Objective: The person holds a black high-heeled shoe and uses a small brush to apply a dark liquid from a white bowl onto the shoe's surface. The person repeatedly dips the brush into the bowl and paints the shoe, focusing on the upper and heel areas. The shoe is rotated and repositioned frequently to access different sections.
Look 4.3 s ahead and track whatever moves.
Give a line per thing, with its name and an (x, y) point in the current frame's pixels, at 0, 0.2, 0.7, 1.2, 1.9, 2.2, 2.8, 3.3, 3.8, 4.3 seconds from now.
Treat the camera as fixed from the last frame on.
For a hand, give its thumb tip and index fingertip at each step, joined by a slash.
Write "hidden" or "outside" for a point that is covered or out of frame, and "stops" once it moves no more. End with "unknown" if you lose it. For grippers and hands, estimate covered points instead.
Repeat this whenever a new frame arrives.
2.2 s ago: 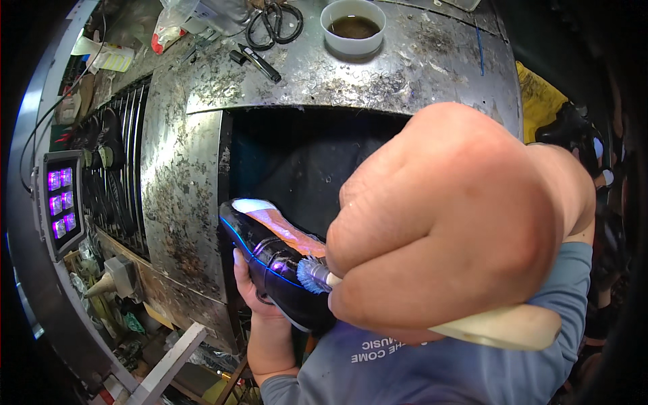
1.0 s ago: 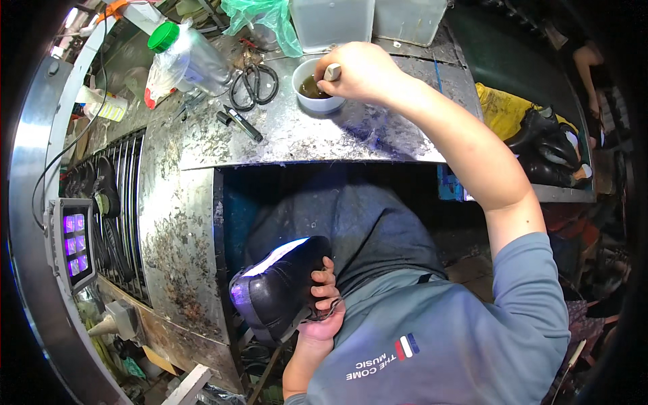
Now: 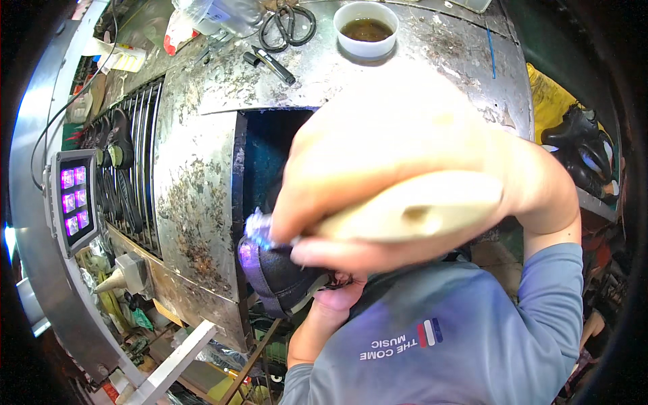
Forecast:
small wooden-handled brush: (370, 217) (347, 265) (351, 262) (345, 256) (353, 248) (356, 242) (365, 201) (395, 115) (421, 110) (455, 85)
black leather shoe: (278, 273) (267, 286) (264, 285) (267, 284) (282, 266) (286, 269) (311, 253) (235, 263) (137, 177) (131, 137)
left hand: (317, 246)/(332, 234) (301, 258)/(324, 242) (310, 259)/(334, 244) (322, 235)/(336, 248) (332, 247)/(333, 270) (322, 262)/(321, 275) (328, 258)/(365, 245) (205, 277)/(227, 232) (130, 175)/(123, 179) (134, 134)/(120, 143)
right hand: (307, 238)/(295, 228) (289, 263)/(289, 252) (299, 263)/(315, 248) (302, 274)/(301, 264) (328, 273)/(316, 258) (330, 268)/(323, 253) (346, 225)/(340, 221) (386, 137)/(371, 117) (424, 128)/(415, 104) (433, 98)/(429, 80)

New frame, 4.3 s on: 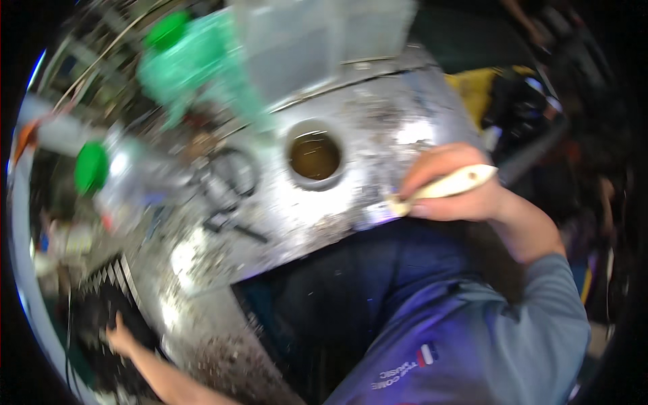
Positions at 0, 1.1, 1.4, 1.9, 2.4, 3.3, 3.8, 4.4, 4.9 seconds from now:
small wooden-handled brush: (430, 191) (565, 93) (598, 129) (423, 268) (308, 132) (354, 124) (401, 266) (394, 359) (418, 354)
black leather shoe: (116, 314) hidden hidden (138, 355) stops
black leather shoe: hidden (550, 97) (579, 158) (415, 339) (350, 360) (381, 394) (379, 402) stops
left hand: (118, 311)/(109, 322) (236, 365)/(208, 362) (360, 334)/(325, 312) (401, 372)/(368, 315) (369, 385)/(338, 356) (361, 389)/outside outside outside outside
right hand: (416, 214)/(406, 197) (551, 90)/(562, 80) (579, 161)/(592, 113) (423, 342)/(406, 286) (309, 150)/(308, 138) (337, 146)/(328, 123) (400, 288)/(381, 281) (389, 386)/(377, 377) (415, 384)/(408, 384)

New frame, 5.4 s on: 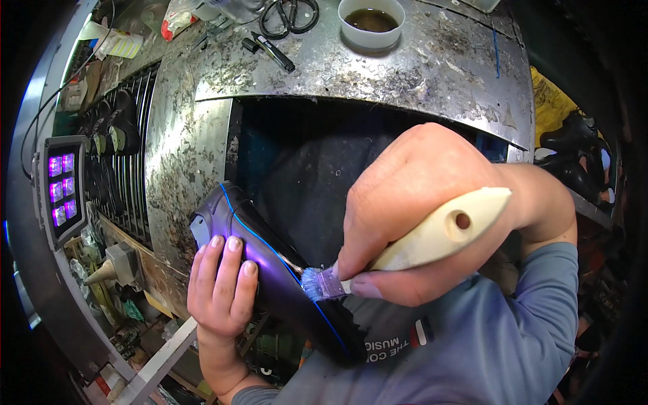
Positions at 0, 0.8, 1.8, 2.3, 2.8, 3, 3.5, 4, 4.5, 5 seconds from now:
small wooden-handled brush: (405, 250) (440, 284) (385, 240) (357, 233) (352, 237) (357, 246) outside outside (401, 14) (338, 224)
black leather shoe: (278, 273) (272, 260) (278, 245) (280, 245) (285, 251) stops
left hand: (247, 268)/(248, 260) (263, 260)/(222, 224) (318, 306)/(284, 253) (301, 304)/(291, 253) (277, 285)/(298, 242) (268, 279)/(294, 237) (256, 270)/(271, 236) (252, 267)/(267, 234) (258, 271)/(270, 233) (268, 274)/(284, 233)
right hand: (365, 279)/(356, 274) (381, 296)/(371, 292) (316, 238)/(292, 229) (315, 241)/(295, 227) (322, 246)/(311, 235) (327, 259)/(320, 248) outside outside (385, 20)/(375, 7) (309, 237)/(293, 226)

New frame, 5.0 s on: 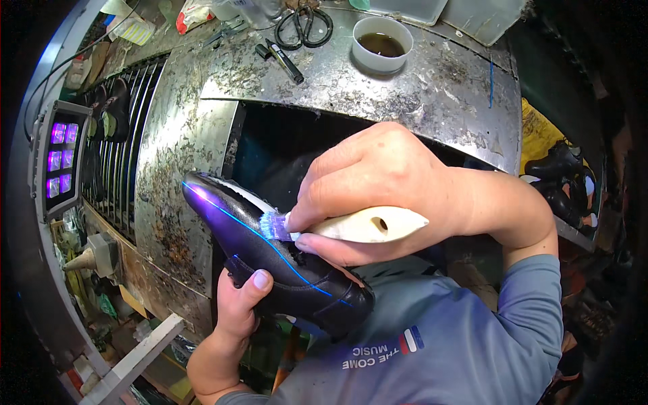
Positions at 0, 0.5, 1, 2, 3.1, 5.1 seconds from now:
small wooden-handled brush: (342, 226) (361, 272) (385, 289) (453, 335) (403, 38) (362, 266)
black leather shoe: (278, 258) (263, 251) (266, 253) (278, 250) (276, 244) (253, 294)
left hand: (264, 274)/(278, 237) (258, 265)/(269, 235) (248, 257)/(259, 235) (239, 237)/(273, 212) (278, 246)/(324, 222) (309, 262)/(316, 273)
right hand: (314, 237)/(301, 225) (340, 278)/(330, 267) (362, 283)/(359, 275) (415, 305)/(423, 282) (390, 40)/(392, 31) (329, 276)/(328, 266)

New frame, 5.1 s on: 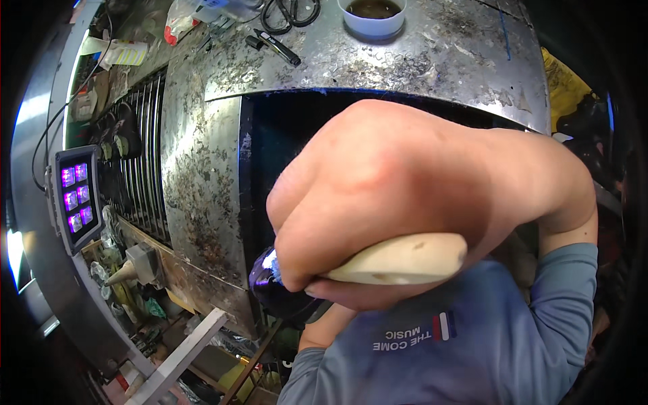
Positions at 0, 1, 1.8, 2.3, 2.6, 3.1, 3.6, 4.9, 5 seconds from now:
small wooden-handled brush: (364, 264) (370, 221) (412, 117) (442, 115) (452, 85) (455, 76) (588, 118) (607, 141) (623, 151)
black leather shoe: (278, 287) (280, 286) (258, 246) (122, 140) (127, 108) (132, 120) stops
black leather shoe: hidden hidden hidden hidden hidden hidden (570, 150) (593, 140) (606, 145)
left hand: (333, 249)/(338, 260) (339, 238)/(334, 251) (222, 258)/(244, 222) (143, 170)/(133, 171) (142, 133)/(125, 138) (139, 124)/(122, 124) (216, 173)/(199, 161) (321, 197)/(315, 183) (338, 196)/(333, 181)
right hand: (328, 277)/(326, 268) (365, 252)/(350, 245) (404, 146)/(389, 122) (450, 143)/(430, 116) (456, 108)/(444, 82) (440, 92)/(432, 69) (580, 115)/(586, 105) (593, 149)/(604, 127) unknown

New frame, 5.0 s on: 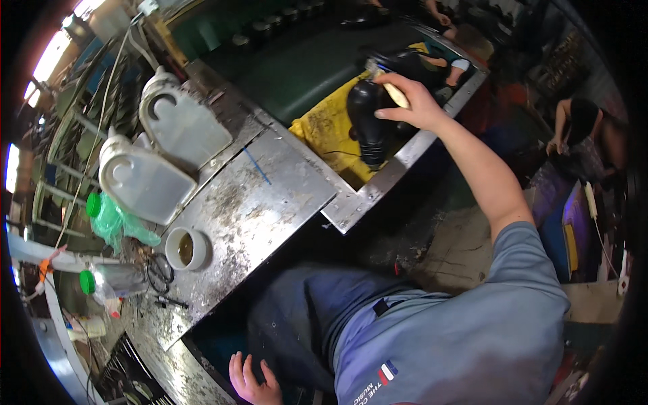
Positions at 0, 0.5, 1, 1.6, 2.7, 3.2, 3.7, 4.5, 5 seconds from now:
small wooden-handled brush: (389, 87) (210, 283) (177, 276) (165, 240) (222, 329) (225, 365) (241, 366) (252, 373) (234, 380)
black leather shoe: (370, 119) (201, 314) (276, 384) (302, 390) outside outside outside outside (269, 404)
left hand: (262, 362)/(250, 358) (289, 311)/(216, 309) outside/(268, 380) outside/(289, 388) outside outside outside outside outside/(227, 402)
right hand: (380, 114)/(375, 81) (232, 318)/(186, 291) (171, 295)/(167, 272) (167, 250)/(165, 242) (229, 346)/(215, 339) (228, 384)/(219, 381) (246, 387)/(239, 385) (250, 389)/(243, 390) (232, 393)/(219, 394)

